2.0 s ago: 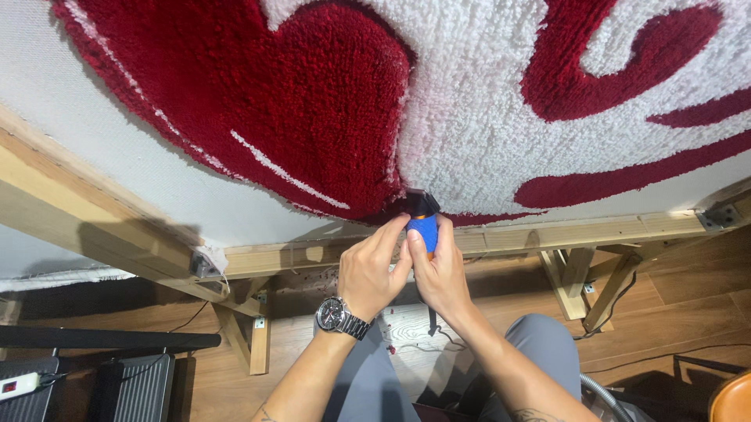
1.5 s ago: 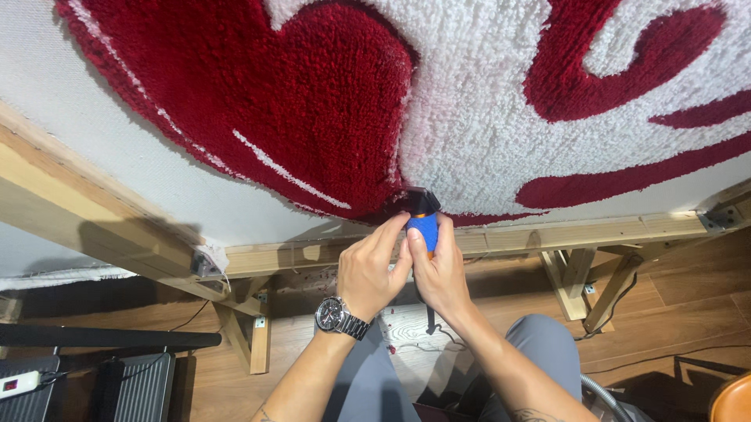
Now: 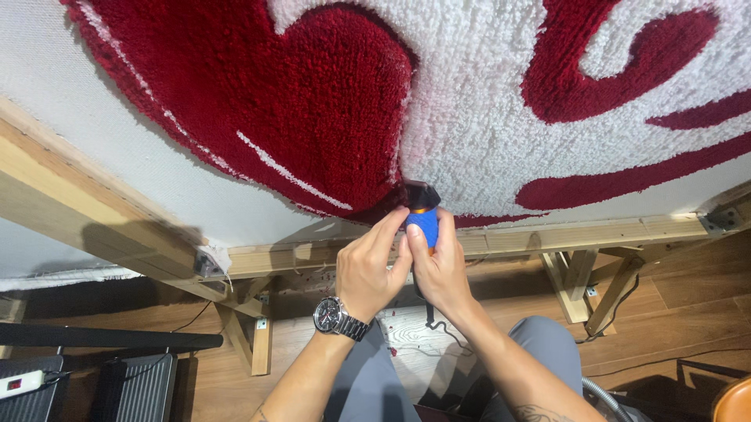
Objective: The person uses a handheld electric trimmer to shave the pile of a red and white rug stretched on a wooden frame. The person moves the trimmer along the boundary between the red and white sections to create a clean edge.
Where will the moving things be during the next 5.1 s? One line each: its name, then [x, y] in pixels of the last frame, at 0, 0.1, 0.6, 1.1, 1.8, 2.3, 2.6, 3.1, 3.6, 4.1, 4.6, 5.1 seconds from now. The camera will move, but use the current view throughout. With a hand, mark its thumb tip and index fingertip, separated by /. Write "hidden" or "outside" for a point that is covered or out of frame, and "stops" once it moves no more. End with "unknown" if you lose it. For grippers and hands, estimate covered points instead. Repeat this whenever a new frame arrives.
electric trimmer with blue grip: [424, 230] [429, 234] [447, 244] [458, 246] [453, 252] [456, 250] [459, 251] [459, 253] [461, 254] [443, 254] [435, 247] [434, 242]
left hand: [405, 239]/[408, 210] [410, 242]/[412, 215] [418, 199]/[399, 178] [417, 213]/[403, 201] [413, 205]/[405, 188] [396, 192]/[393, 168] [398, 190]/[393, 184] [395, 187]/[395, 172] [404, 209]/[410, 193] [408, 237]/[400, 239] [429, 253]/[429, 245] [436, 248]/[430, 244]
right hand: [411, 228]/[420, 216] [417, 231]/[424, 221] [436, 242]/[438, 233] [446, 244]/[446, 237] [434, 264]/[461, 233] [438, 259]/[456, 232] [441, 261]/[458, 234] [443, 265]/[458, 239] [442, 267]/[456, 240] [436, 267]/[439, 230] [436, 244]/[425, 229] [437, 239]/[421, 233]

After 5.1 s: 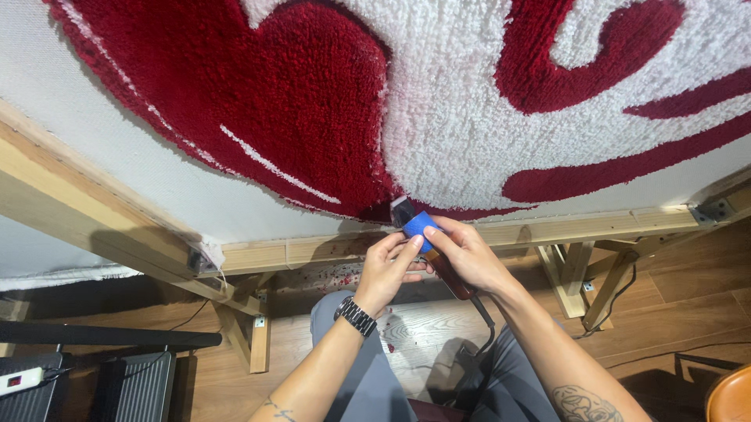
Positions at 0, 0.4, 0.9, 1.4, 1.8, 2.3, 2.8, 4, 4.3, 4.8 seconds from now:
right hand: [426, 230]/[411, 225] [424, 227]/[409, 224] [422, 225]/[406, 223] [425, 228]/[410, 222] [422, 226]/[407, 220] [421, 224]/[405, 218] [419, 222]/[403, 222] [413, 241]/[409, 221] [413, 248]/[424, 217] [413, 252]/[429, 215]

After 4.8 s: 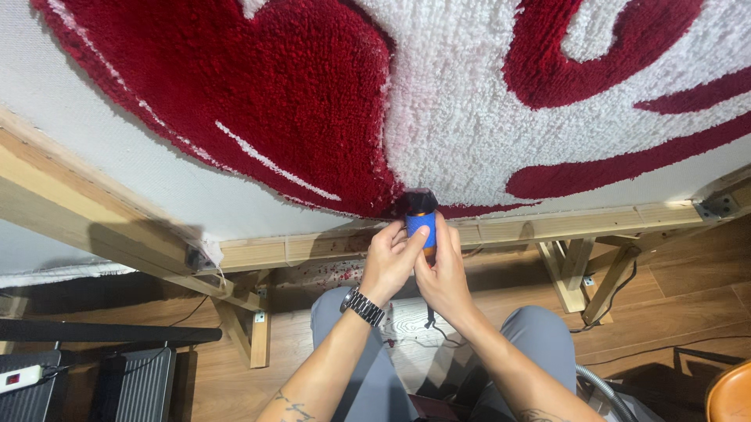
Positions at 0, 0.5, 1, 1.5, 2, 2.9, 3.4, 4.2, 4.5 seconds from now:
electric trimmer with blue grip: [422, 232] [421, 229] [421, 227] [418, 223] [416, 221] stops
left hand: [433, 231]/[419, 221] [435, 229]/[420, 216] [434, 228]/[417, 219] [429, 222]/[416, 214] [427, 219]/[414, 209] stops
right hand: [415, 249]/[432, 213] [417, 246]/[434, 209] [417, 243]/[436, 208] [413, 238]/[430, 201] [409, 235]/[429, 197] stops

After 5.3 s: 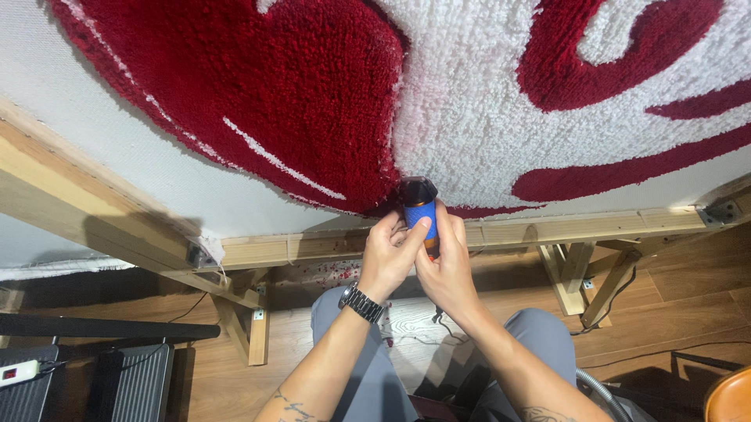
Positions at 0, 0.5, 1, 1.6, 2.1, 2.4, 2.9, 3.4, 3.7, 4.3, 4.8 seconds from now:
electric trimmer with blue grip: [421, 220] [425, 224] [421, 220] [418, 215] [422, 224] [419, 218] [415, 212] [421, 220] [418, 240] [434, 229] [434, 222]
left hand: [433, 222]/[423, 215] [435, 225]/[424, 213] [431, 223]/[422, 215] [428, 218]/[417, 207] [432, 225]/[424, 216] [428, 222]/[419, 213] [424, 215]/[415, 206] [429, 218]/[420, 204] [419, 234]/[418, 226] [446, 218]/[431, 218] [443, 213]/[426, 218]
right hand: [417, 238]/[436, 198] [418, 240]/[439, 202] [416, 237]/[434, 198] [411, 232]/[431, 192] [417, 239]/[438, 201] [412, 236]/[433, 196] [404, 230]/[427, 191] [415, 229]/[428, 195] [406, 257]/[423, 218] [428, 240]/[425, 208] [430, 230]/[424, 208]

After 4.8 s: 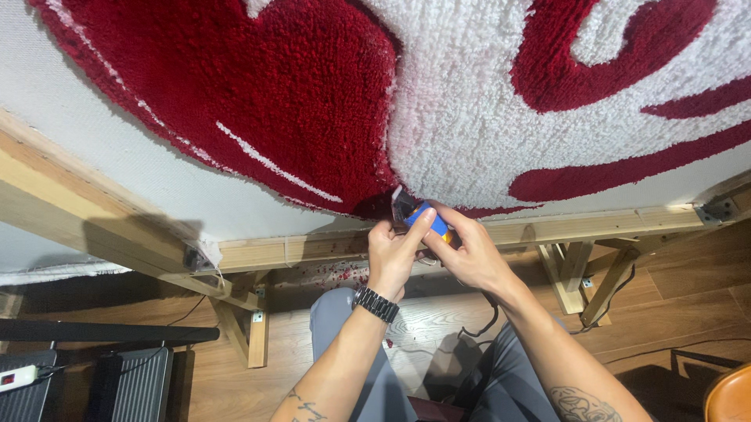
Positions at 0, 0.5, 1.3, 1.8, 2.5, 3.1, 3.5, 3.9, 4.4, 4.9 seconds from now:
electric trimmer with blue grip: [429, 223] [430, 215] [432, 209] stops
left hand: [438, 214]/[421, 219] [434, 207]/[418, 213] [434, 198]/[414, 205] [435, 196]/[416, 201] [434, 197]/[416, 204] [430, 193]/[416, 201] [424, 191]/[416, 204] stops
right hand: [426, 231]/[419, 209] [423, 223]/[417, 206] [423, 215]/[416, 193] [424, 214]/[417, 190] [426, 212]/[416, 189] [428, 214]/[418, 198] [428, 210]/[416, 202] [425, 212]/[413, 204] [426, 216]/[415, 200] [423, 214]/[411, 197]

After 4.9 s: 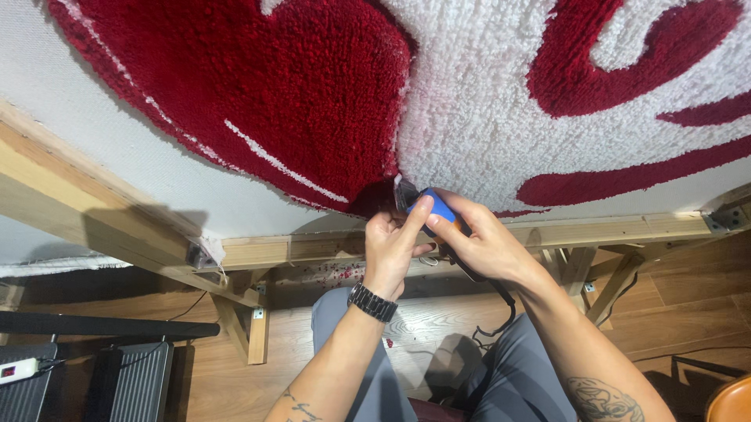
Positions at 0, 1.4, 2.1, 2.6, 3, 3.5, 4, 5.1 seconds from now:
electric trimmer with blue grip: [438, 209] [426, 233] [423, 238] [432, 254] [438, 250] [434, 256] [428, 248] [426, 242]
left hand: [434, 197]/[422, 212] [430, 225]/[426, 217] [426, 228]/[417, 217] [464, 250]/[460, 243] [468, 242]/[464, 242] [457, 247]/[443, 239] [440, 236]/[432, 227] [437, 230]/[426, 224]
right hand: [431, 218]/[420, 200] [418, 252]/[443, 209] [409, 277]/[423, 254] [421, 306]/[425, 281] [419, 288]/[425, 280] [430, 279]/[431, 274] [422, 272]/[422, 271] [422, 267]/[424, 263]

